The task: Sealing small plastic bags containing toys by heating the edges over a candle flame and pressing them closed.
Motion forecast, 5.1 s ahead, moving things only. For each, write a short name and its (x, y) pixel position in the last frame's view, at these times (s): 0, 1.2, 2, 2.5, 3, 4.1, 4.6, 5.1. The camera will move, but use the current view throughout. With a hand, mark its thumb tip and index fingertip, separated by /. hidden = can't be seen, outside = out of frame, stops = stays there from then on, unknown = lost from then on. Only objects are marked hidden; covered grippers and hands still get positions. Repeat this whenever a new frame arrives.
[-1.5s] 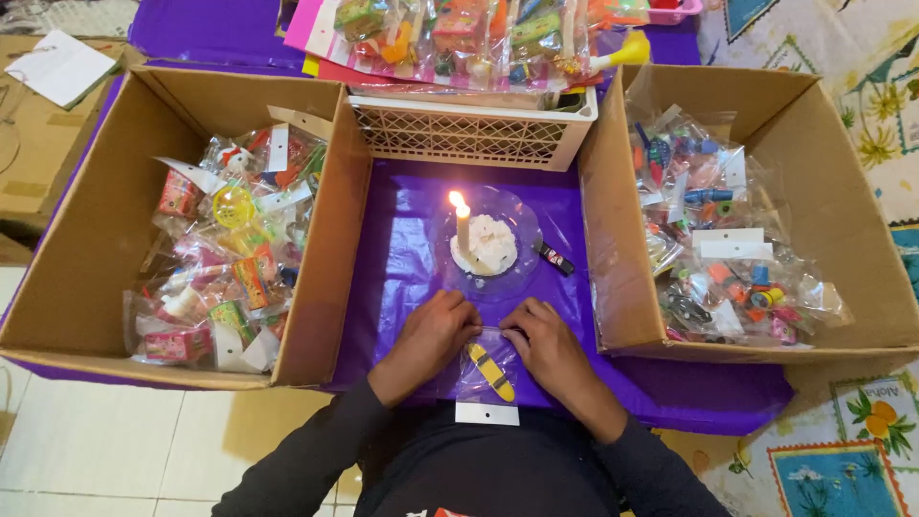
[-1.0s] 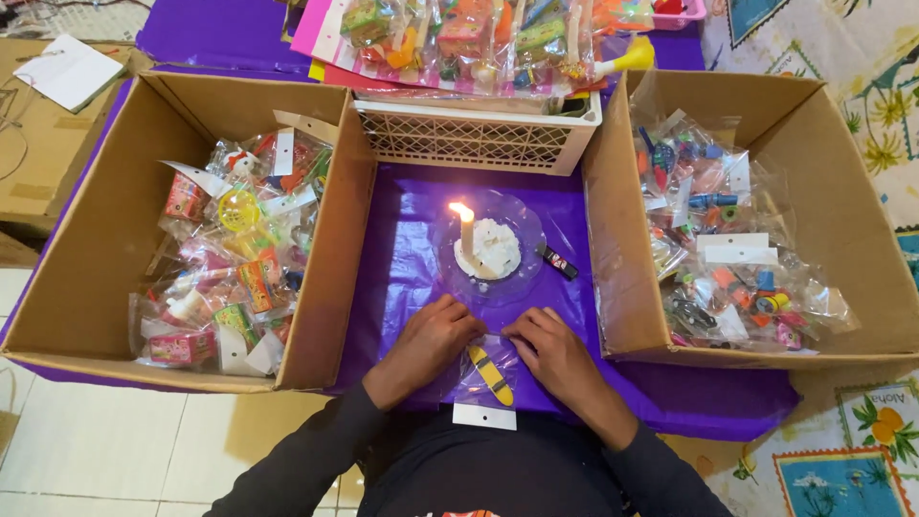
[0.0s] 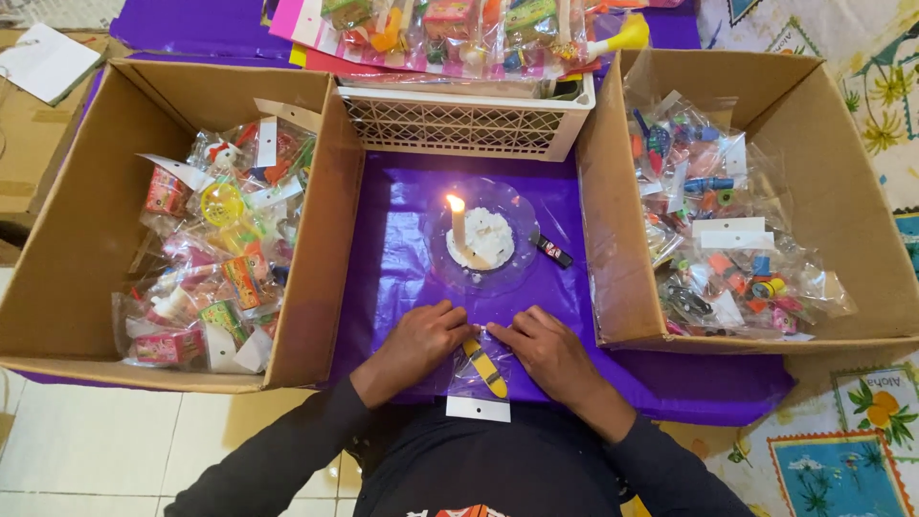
left hand: (465, 335)/(465, 340) (464, 341)/(470, 339) (465, 341)/(467, 344) (462, 342)/(464, 344) (454, 348)/(478, 331) stops
right hand: (507, 337)/(493, 332) (512, 350)/(485, 330) (521, 346)/(490, 334) (530, 344)/(496, 335) (536, 347)/(500, 338) (520, 343)/(489, 329) (536, 353)/(513, 339) (496, 336)/(497, 330)

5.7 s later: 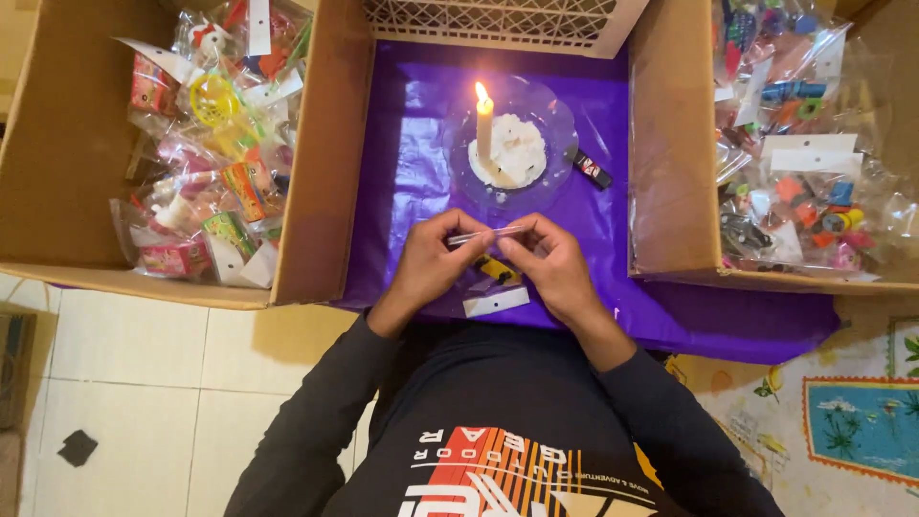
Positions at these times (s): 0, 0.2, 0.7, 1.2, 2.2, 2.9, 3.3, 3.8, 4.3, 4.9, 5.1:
clear plastic bag with yellow toy skateboard: (495, 271) (495, 262) (481, 237) (470, 211) (456, 194) (445, 181) (447, 180) (435, 168) (433, 163) (453, 158) (460, 157)
left hand: (495, 240)/(493, 235) (498, 222)/(495, 216) (479, 202)/(477, 192) (445, 172)/(442, 169) (425, 152)/(424, 149) (416, 133)/(414, 137) (420, 133)/(413, 135) (399, 121)/(404, 134) (397, 117)/(403, 130) (417, 112)/(422, 126) (424, 109)/(429, 121)
right hand: (501, 241)/(502, 231) (508, 224)/(508, 220) (501, 195)/(504, 195) (496, 162)/(502, 170) (490, 144)/(496, 153) (481, 132)/(489, 141) (483, 128)/(489, 139) (470, 118)/(489, 142) (468, 110)/(492, 140) (490, 104)/(517, 134) (500, 108)/(522, 135)

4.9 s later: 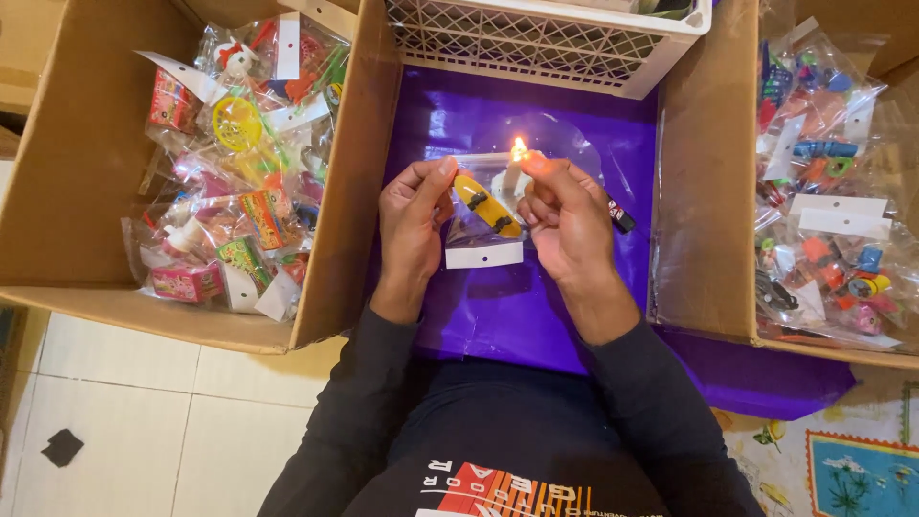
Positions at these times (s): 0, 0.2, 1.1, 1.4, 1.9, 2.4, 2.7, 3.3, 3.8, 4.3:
clear plastic bag with yellow toy skateboard: (485, 210) (493, 209) (531, 211) (545, 213) (529, 211) (489, 209) (470, 212) (511, 205) (539, 210) (507, 209)
left hand: (452, 161)/(454, 172) (460, 160)/(462, 170) (502, 163)/(504, 170) (525, 163)/(525, 177) (503, 158)/(504, 171) (450, 160)/(455, 175) (428, 164)/(434, 177) (476, 155)/(478, 170) (518, 156)/(515, 171) (477, 155)/(480, 170)
right hand: (528, 161)/(554, 192) (538, 164)/(559, 192) (584, 166)/(598, 197) (603, 174)/(618, 204) (581, 169)/(595, 194) (534, 161)/(551, 186) (512, 161)/(532, 184) (557, 164)/(573, 186) (596, 177)/(605, 198) (557, 169)/(570, 192)

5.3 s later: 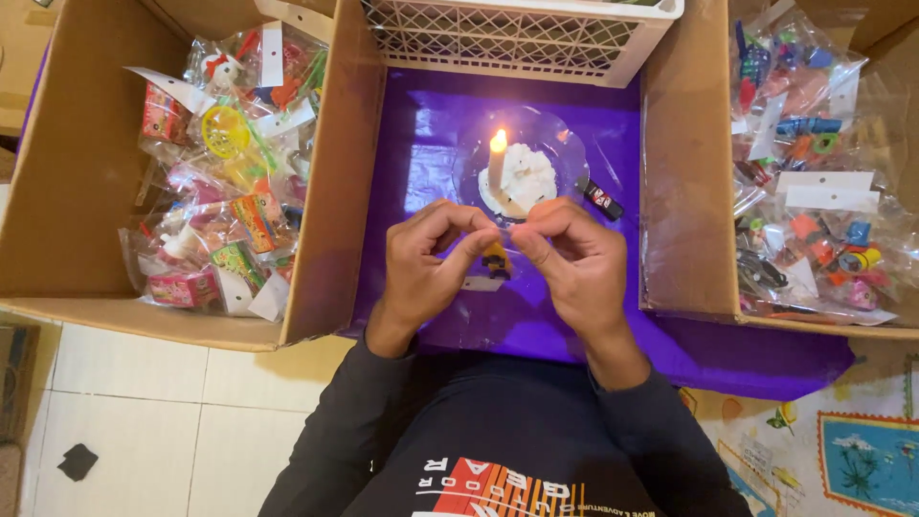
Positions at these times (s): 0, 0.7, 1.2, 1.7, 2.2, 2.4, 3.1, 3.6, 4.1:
clear plastic bag with yellow toy skateboard: (492, 258) (502, 270) (485, 260) (471, 251) (458, 243) (457, 241) (447, 211) (458, 203) (480, 200)
left hand: (504, 228)/(496, 229) (514, 237)/(507, 238) (485, 228)/(481, 228) (471, 224)/(467, 225) (436, 201)/(435, 203) (431, 194)/(430, 198) (405, 164)/(414, 171) (416, 157)/(424, 171) (439, 152)/(444, 166)
right hand: (512, 232)/(518, 233) (513, 234)/(513, 230) (523, 231)/(516, 232) (533, 225)/(525, 221) (515, 212)/(511, 207) (508, 203)/(507, 204) (489, 167)/(491, 180) (502, 159)/(501, 168) (527, 157)/(527, 164)

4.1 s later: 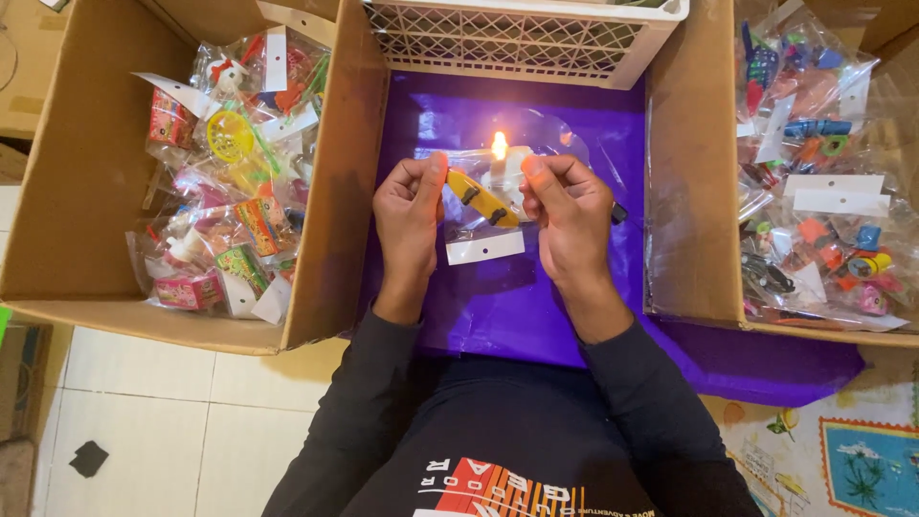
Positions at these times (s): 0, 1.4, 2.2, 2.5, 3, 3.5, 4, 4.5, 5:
clear plastic bag with yellow toy skateboard: (482, 204) (528, 219) (522, 260) (522, 260) (523, 273) (524, 271) (519, 283) (520, 277) (523, 272)
left hand: (441, 157)/(447, 170) (519, 180)/(513, 178) (535, 244)/(526, 226) (532, 238)/(527, 229) (541, 255)/(539, 229) (531, 249)/(525, 219) (538, 260)/(531, 221) stops
right hand: (530, 161)/(530, 168) (607, 213)/(589, 210) (544, 240)/(549, 233) (543, 249)/(547, 244) (541, 249)/(546, 248) (541, 258)/(550, 230) (544, 266)/(546, 251) (558, 266)/(546, 251) (559, 258)/(550, 250)

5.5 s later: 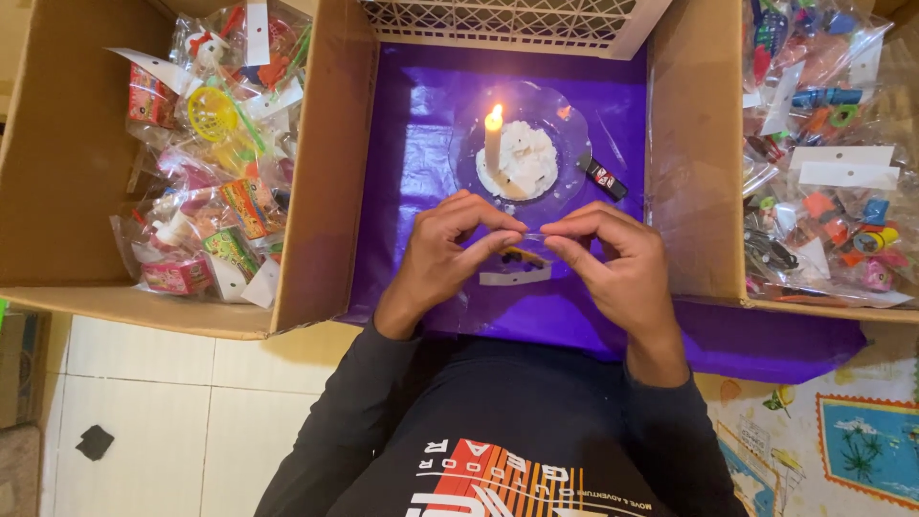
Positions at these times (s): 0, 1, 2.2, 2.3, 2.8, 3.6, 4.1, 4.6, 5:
clear plastic bag with yellow toy skateboard: (521, 257) (494, 270) (197, 111) stops
left hand: (524, 235)/(526, 226) (482, 252)/(480, 205) (147, 273)/(27, 189) (158, 251)/(70, 185) (186, 242)/(178, 204) (686, 282)/(726, 240) (705, 288)/(767, 293) stops
right hand: (545, 236)/(546, 228) (514, 263)/(508, 259) (195, 210)/(260, 229) (196, 215)/(249, 229) (408, 284)/(388, 246) (795, 185)/(775, 116) (771, 174)/(754, 128) (796, 73)/outside (836, 134)/(790, 141)

